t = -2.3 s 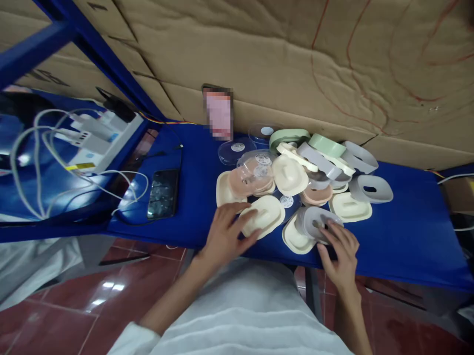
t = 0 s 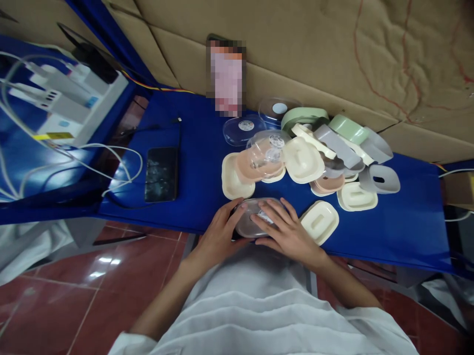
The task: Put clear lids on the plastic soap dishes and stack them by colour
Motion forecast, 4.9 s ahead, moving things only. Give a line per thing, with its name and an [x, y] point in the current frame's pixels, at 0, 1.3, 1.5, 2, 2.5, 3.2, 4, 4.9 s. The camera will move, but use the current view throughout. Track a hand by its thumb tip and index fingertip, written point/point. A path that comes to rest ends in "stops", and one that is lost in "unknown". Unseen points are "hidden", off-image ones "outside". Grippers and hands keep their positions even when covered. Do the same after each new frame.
grey soap dish body: [256, 219] [204, 143] stops
clear lid with sticker: [258, 215] [204, 138] [200, 138] stops
cream soap dish base: [237, 177] [237, 177] [237, 177] [245, 199] [255, 210] hidden hidden hidden
pink soap dish body: [256, 164] [256, 164] [256, 164] [256, 164] [256, 168] [264, 209] [258, 213] [254, 210]
clear lid with sticker: [268, 155] [268, 155] [268, 155] [268, 155] [268, 155] [268, 155] [266, 185] [256, 205]
left hand: [250, 233]/[247, 204] [219, 163]/[184, 141] [213, 166]/[180, 146] [243, 220]/[238, 218] [245, 185]/[243, 174] [253, 227]/[251, 215] [248, 229]/[244, 211] [243, 228]/[244, 201]
right hand: [256, 240]/[249, 216] [295, 218]/[291, 204] [297, 216]/[292, 206] [295, 214]/[288, 206] [270, 227]/[263, 213] [272, 226]/[266, 210] [271, 212]/[271, 186] [271, 228]/[257, 211]

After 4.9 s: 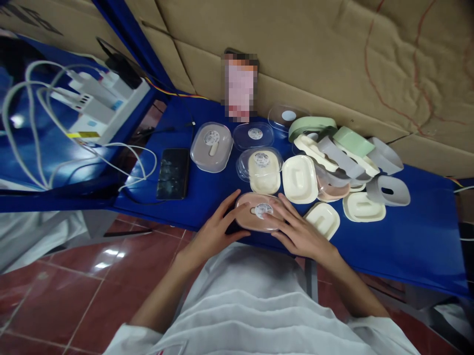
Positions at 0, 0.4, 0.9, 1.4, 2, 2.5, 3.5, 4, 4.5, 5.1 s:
pink soap dish body: [258, 213] [258, 214] [228, 215] [209, 193] stops
clear lid with sticker: [260, 209] [259, 211] [230, 212] [209, 189] stops
cream soap dish base: [321, 223] [321, 223] [321, 223] [321, 223] [321, 223] [321, 223] [307, 230] [287, 220] [268, 220] [265, 222]
clear lid with sticker: [260, 162] [260, 162] [260, 162] [260, 163] [260, 176] [270, 172] [271, 167] stops
clear lid with sticker: [253, 166] [253, 166] [253, 166] [253, 166] [253, 177] [258, 171] [245, 169] stops
left hand: [246, 231]/[249, 204] [246, 230]/[248, 207] [224, 231]/[213, 212] [222, 208]/[197, 202] [230, 217]/[219, 213] [266, 215]/[267, 193] unknown
right hand: [274, 232]/[261, 215] [270, 235]/[260, 218] [274, 205]/[262, 182] [263, 179]/[250, 150] [264, 191]/[248, 163] [270, 194]/[268, 160] [306, 236]/[302, 231] [282, 245]/[275, 234] [280, 234]/[268, 227] [290, 208]/[290, 193]

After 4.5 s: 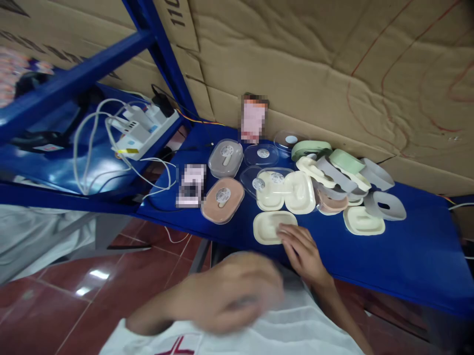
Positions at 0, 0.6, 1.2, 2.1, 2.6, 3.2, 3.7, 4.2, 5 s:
cream soap dish base: [275, 228] [272, 231] [273, 228] [268, 234] [266, 233] [266, 231] [266, 230] [259, 242] [258, 245]
clear lid with sticker: [277, 181] [277, 181] [277, 181] [269, 190] [272, 226] [268, 226] [269, 224] [287, 219] [290, 219]
cream soap dish base: [299, 192] [298, 188] [307, 193] [327, 233] stops
right hand: [286, 242]/[275, 234] [294, 218]/[294, 203] [312, 220]/[312, 209] [273, 212]/[274, 190] [281, 245]/[280, 220] [275, 249]/[265, 230] [281, 244]/[271, 227] [299, 238]/[298, 215] [336, 192]/[341, 177]

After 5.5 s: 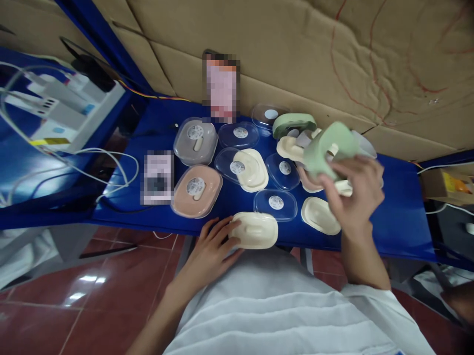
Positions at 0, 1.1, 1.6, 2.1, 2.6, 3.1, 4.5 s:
cream soap dish base: [253, 230] [233, 225] [240, 214] hidden hidden hidden hidden
clear lid with sticker: [276, 204] [276, 204] [276, 204] [276, 204] [275, 201] [248, 219] [175, 127]
green soap dish body: [331, 150] [256, 230] [250, 231] [240, 227] [241, 230] [247, 224] [180, 134]
left hand: [238, 246]/[239, 243] [230, 246]/[240, 231] [227, 244]/[237, 225] [219, 248]/[228, 230] [223, 248]/[232, 231] [236, 241]/[228, 211] [194, 158]/[152, 130]
right hand: [317, 180]/[323, 168] [264, 253]/[253, 247] [251, 254]/[241, 250] [246, 250]/[233, 248] [260, 237]/[258, 216] [261, 241]/[249, 224] [263, 227]/[256, 212]

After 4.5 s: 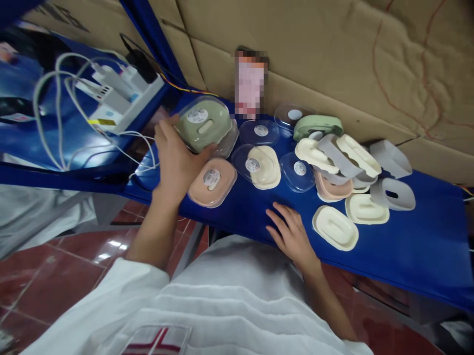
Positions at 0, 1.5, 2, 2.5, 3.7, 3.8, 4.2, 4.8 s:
clear lid with sticker: [201, 119] [211, 123] stops
green soap dish body: [204, 126] [213, 129] stops
cream soap dish base: [264, 167] [264, 167] [265, 168] [271, 192] [275, 216] [275, 216] [268, 216] hidden
clear lid with sticker: [250, 163] [250, 163] [249, 163] [258, 165] [251, 177] stops
pink soap dish body: [333, 186] [333, 186] [333, 186] [333, 186] [325, 189] [326, 188] [294, 211] [275, 213]
left hand: [214, 151]/[181, 120] [215, 150]/[193, 121] [259, 189]/[266, 173] [264, 197]/[274, 177] [266, 231]/[274, 226] [263, 230]/[271, 227] [262, 227]/[271, 215] [258, 223]/[266, 215]
right hand: [269, 228]/[265, 212] [269, 223]/[264, 212] [266, 215]/[266, 194] [278, 225]/[273, 215] [321, 197]/[328, 185] [327, 194]/[330, 185] [303, 238]/[300, 228] [285, 239]/[272, 227]

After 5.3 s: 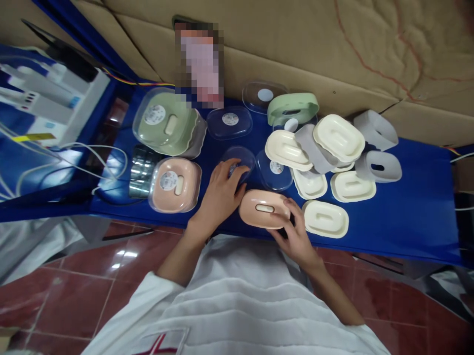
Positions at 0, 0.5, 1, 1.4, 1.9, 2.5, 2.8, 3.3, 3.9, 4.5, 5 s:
clear lid with sticker: [236, 166] [260, 203] [262, 204] [261, 204] [262, 204] [139, 177] [156, 176] [153, 179] stops
pink soap dish body: [264, 209] [264, 208] [265, 208] [264, 208] [265, 208] [148, 179] [162, 179] stops
clear lid with sticker: [275, 169] [275, 169] [275, 169] [275, 169] [275, 169] [275, 169] [275, 169] [272, 168] [227, 173] stops
cream soap dish base: [287, 150] [287, 150] [287, 150] [287, 150] [287, 150] [287, 150] [287, 150] [286, 148] [268, 178] [269, 212] [251, 212]
grey soap dish body: [313, 150] [313, 150] [313, 150] [313, 150] [313, 150] [313, 150] [313, 150] [313, 150] [313, 150] [294, 196] [276, 211]
grey soap dish body: hidden hidden hidden hidden hidden hidden hidden hidden [298, 160] [270, 193] [274, 168]
left hand: [242, 181]/[247, 168] [247, 219]/[261, 206] [261, 226]/[269, 200] [264, 228]/[271, 202] [258, 224]/[273, 204] [176, 192]/[114, 166] [181, 192]/[131, 167] [268, 203]/[278, 186] [239, 192]/[243, 174] [258, 219]/[262, 216] [243, 226]/[248, 222]
right hand: [272, 228]/[270, 214] [270, 225]/[291, 196] [273, 225]/[278, 203] [272, 225]/[280, 199] [273, 225]/[280, 201] [274, 222]/[275, 199] [274, 222]/[272, 201] [290, 184]/[292, 159] [280, 188]/[279, 172] [303, 229]/[297, 222] [291, 236]/[281, 227]

